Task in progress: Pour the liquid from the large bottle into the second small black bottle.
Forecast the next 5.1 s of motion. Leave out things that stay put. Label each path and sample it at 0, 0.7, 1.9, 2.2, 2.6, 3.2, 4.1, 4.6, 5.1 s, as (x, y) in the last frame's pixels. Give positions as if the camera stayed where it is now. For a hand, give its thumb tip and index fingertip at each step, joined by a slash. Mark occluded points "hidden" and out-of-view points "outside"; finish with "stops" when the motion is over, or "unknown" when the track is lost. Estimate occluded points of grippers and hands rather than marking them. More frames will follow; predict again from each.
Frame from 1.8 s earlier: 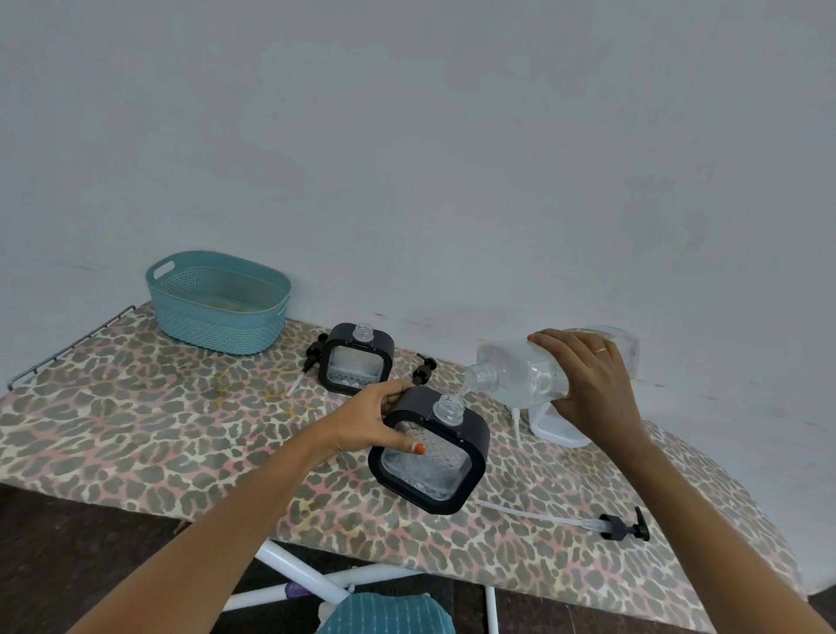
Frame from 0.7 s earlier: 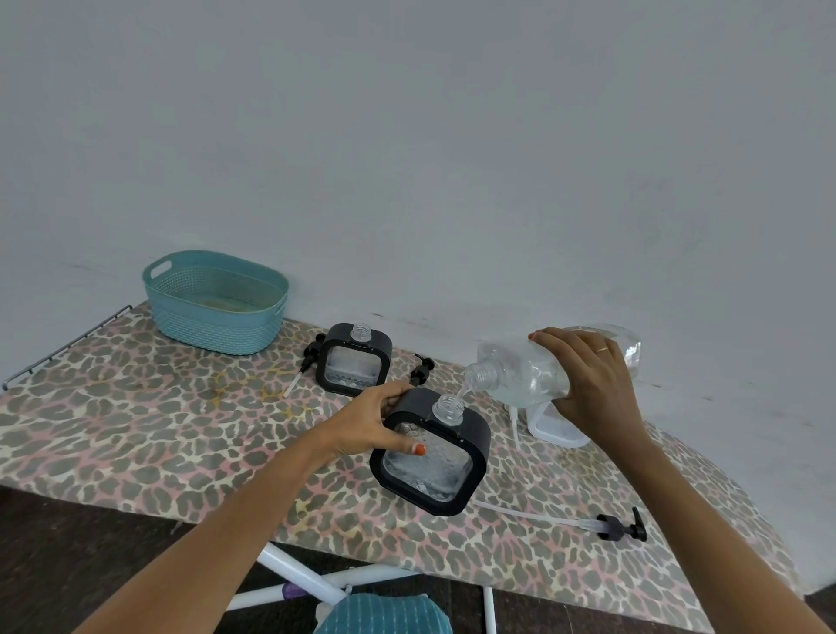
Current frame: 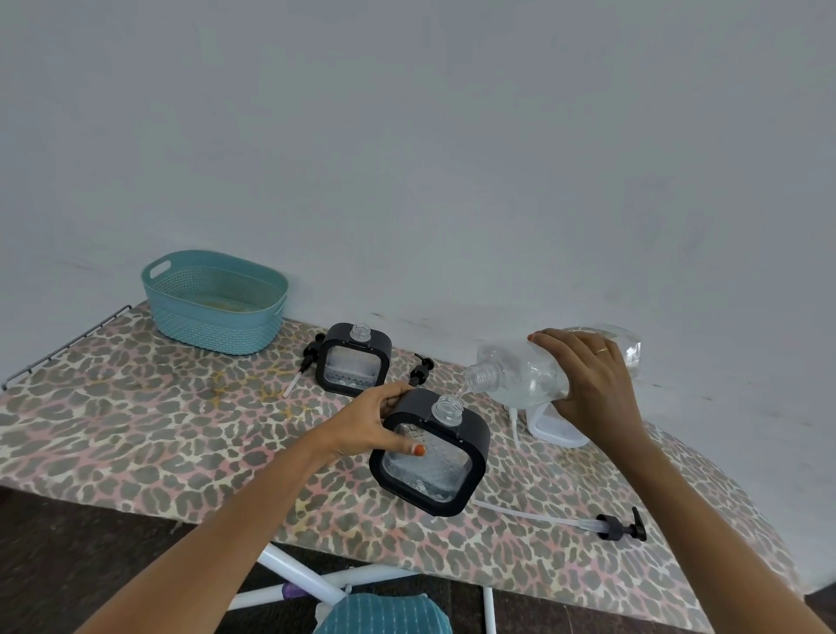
large clear plastic bottle: (555, 367) (558, 368) (557, 372) (551, 382) (537, 395) (547, 409) (593, 434) (592, 438) (626, 459)
small black square bottle: (430, 452) (431, 453) (433, 456) (437, 457) (441, 455) (455, 440) (475, 393) (467, 396) (469, 401)
left hand: (421, 450)/(431, 402) (422, 450)/(431, 403) (433, 456)/(436, 405) (429, 456)/(438, 406) (432, 453)/(441, 406) (444, 442)/(448, 396) (467, 400)/(464, 366) (462, 405)/(453, 369) (496, 371)/(490, 336)
right hand: (543, 383)/(535, 336) (544, 388)/(536, 338) (546, 389)/(535, 342) (538, 404)/(533, 352) (518, 415)/(535, 365) (526, 435)/(565, 389) (573, 449)/(608, 417) (568, 453)/(604, 423) (594, 468)/(641, 443)

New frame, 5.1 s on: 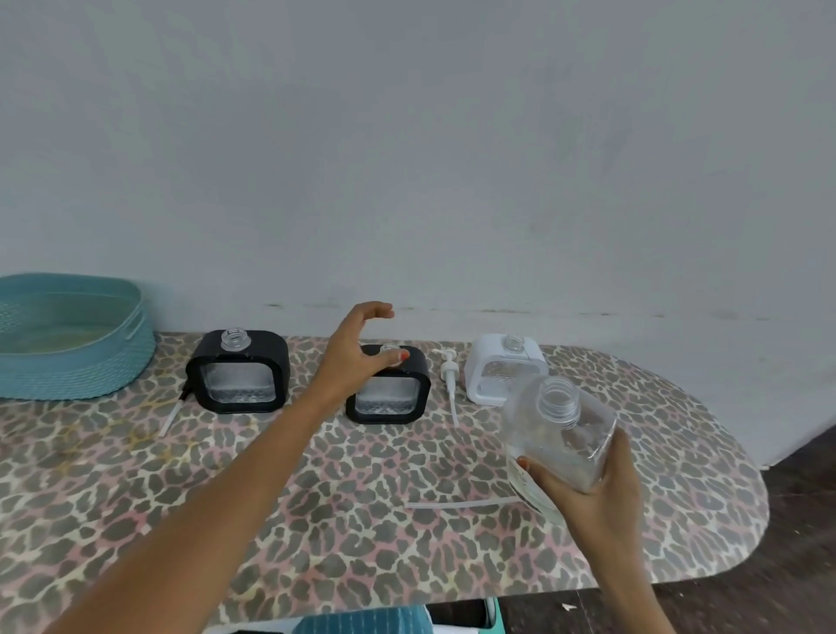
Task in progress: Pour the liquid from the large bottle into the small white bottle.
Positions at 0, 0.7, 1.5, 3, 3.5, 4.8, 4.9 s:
large clear plastic bottle: (555, 442) (616, 456) (628, 458) (383, 383) (404, 379) (431, 365) (431, 365)
small white square bottle: (506, 369) (506, 369) (537, 365) (267, 495) (275, 498) (293, 498) (292, 498)
left hand: (407, 351)/(392, 310) (513, 369)/(485, 315) (538, 372)/(512, 335) (268, 510)/(259, 428) (275, 509)/(269, 429) (290, 507)/(288, 430) (290, 506)/(287, 432)
right hand: (517, 464)/(573, 416) (578, 479)/(627, 425) (590, 486)/(637, 424) (371, 421)/(377, 349) (396, 398)/(379, 347) (437, 382)/(388, 341) (439, 381)/(388, 340)

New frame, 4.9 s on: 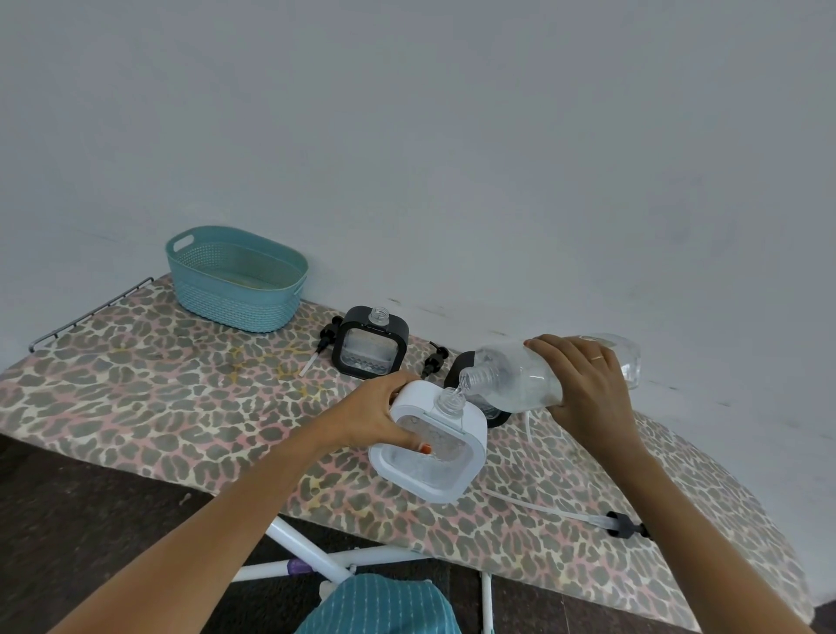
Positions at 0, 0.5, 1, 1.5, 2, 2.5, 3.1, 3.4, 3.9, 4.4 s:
large clear plastic bottle: (554, 371) (557, 369) (562, 366) (570, 365) (572, 365) stops
right hand: (550, 388)/(531, 342) (552, 384)/(535, 339) (557, 385)/(541, 337) (569, 384)/(550, 336) (565, 379)/(550, 335) (565, 379)/(551, 336) (570, 384)/(550, 339) (572, 384)/(549, 339) (575, 383)/(550, 337) (579, 381)/(552, 335)

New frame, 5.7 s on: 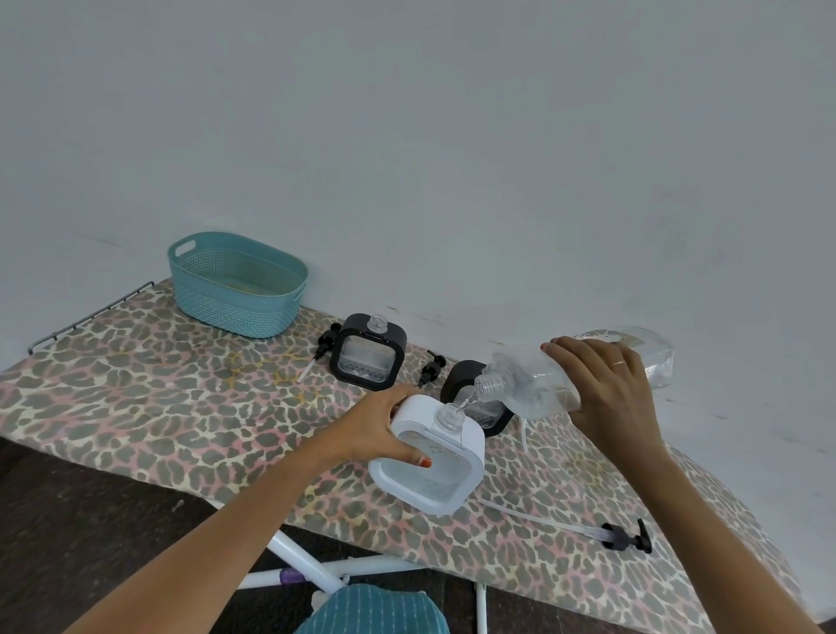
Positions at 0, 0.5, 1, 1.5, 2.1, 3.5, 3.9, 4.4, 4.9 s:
large clear plastic bottle: (576, 371) (577, 371) (580, 370) (580, 369) (578, 366) (581, 359) (578, 357) (575, 354) (575, 349)
right hand: (573, 388)/(551, 344) (578, 385)/(550, 345) (582, 384)/(553, 343) (586, 384)/(552, 344) (583, 376)/(548, 343) (589, 366)/(547, 339) (587, 366)/(540, 341) (586, 352)/(536, 340) (581, 344)/(534, 336)

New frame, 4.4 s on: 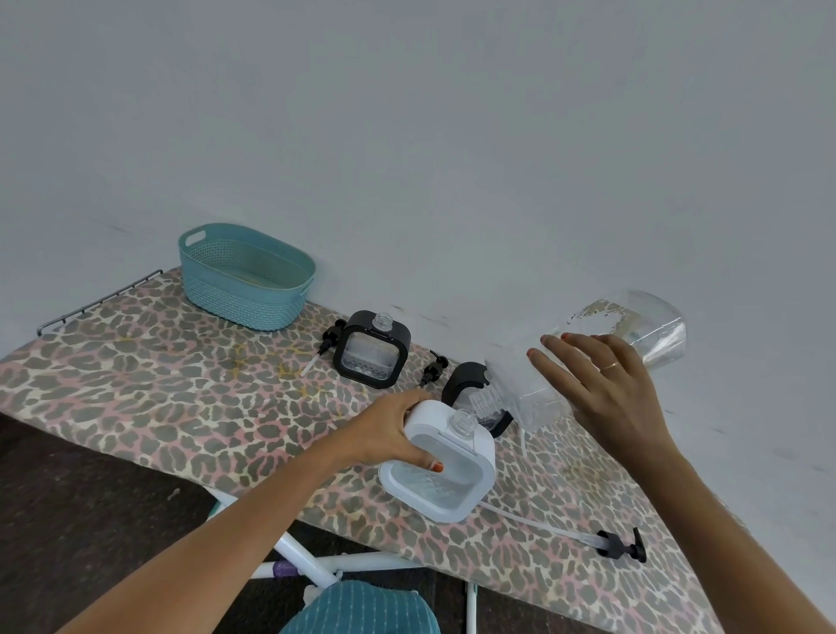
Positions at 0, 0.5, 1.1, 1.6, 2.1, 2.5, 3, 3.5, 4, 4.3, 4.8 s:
large clear plastic bottle: (580, 359) (580, 355) (579, 350) (590, 354) (599, 406) (595, 418) (694, 463) (698, 443) (665, 413) (662, 416) (661, 420)
small white square bottle: (439, 460) (440, 461) (441, 461) (444, 463) (458, 461) (491, 463) (566, 456) (568, 441) stops
left hand: (441, 467)/(444, 411) (442, 468)/(444, 412) (443, 468)/(445, 416) (448, 468)/(448, 413) (462, 467)/(461, 410) (497, 470)/(498, 419) (578, 460)/(570, 416) (582, 442)/(572, 406) (580, 443)/(571, 407) (579, 442)/(571, 407) (578, 442)/(564, 392)
right hand: (590, 358)/(541, 344) (587, 350)/(540, 340) (578, 348)/(533, 338) (579, 354)/(544, 342) (592, 422)/(576, 372) (567, 445)/(611, 404) (649, 469)/(698, 447) (659, 446)/(709, 436) (650, 418)/(681, 408) (648, 423)/(674, 409) (650, 427)/(678, 415)

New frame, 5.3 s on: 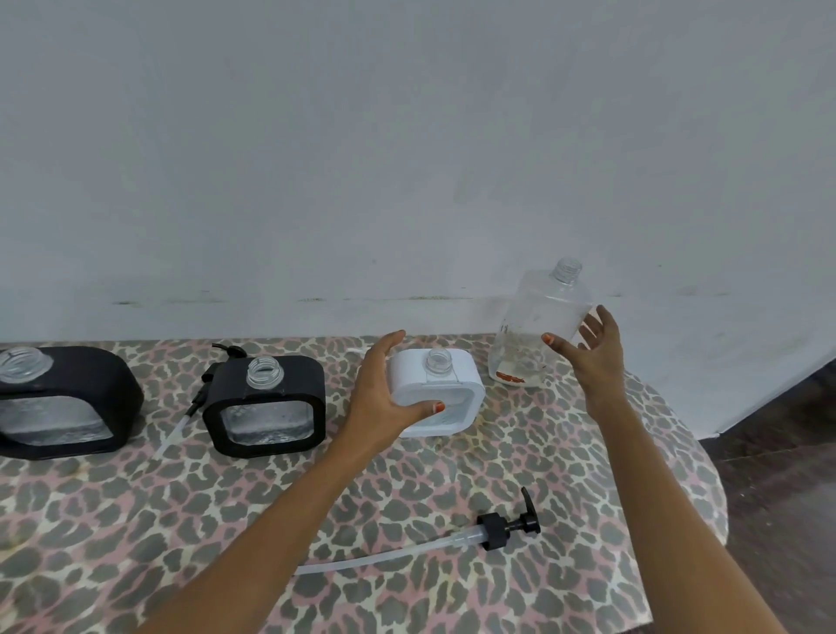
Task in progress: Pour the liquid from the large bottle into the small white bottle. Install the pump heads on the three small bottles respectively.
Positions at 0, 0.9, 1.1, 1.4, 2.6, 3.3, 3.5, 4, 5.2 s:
black pump head with short tube: outside outside outside outside (26, 419) outside outside outside (49, 347)
left hand: (443, 402)/(407, 330) (380, 468)/(346, 391) (272, 489)/(230, 418) (43, 516)/outside outside outside outside (51, 371)/(19, 329) (56, 382)/(33, 340)
right hand: (544, 334)/(594, 306) (432, 440)/(443, 412) (336, 454)/(342, 428) (91, 486)/(89, 461) outside/(9, 382) outside outside outside outside/(39, 325)

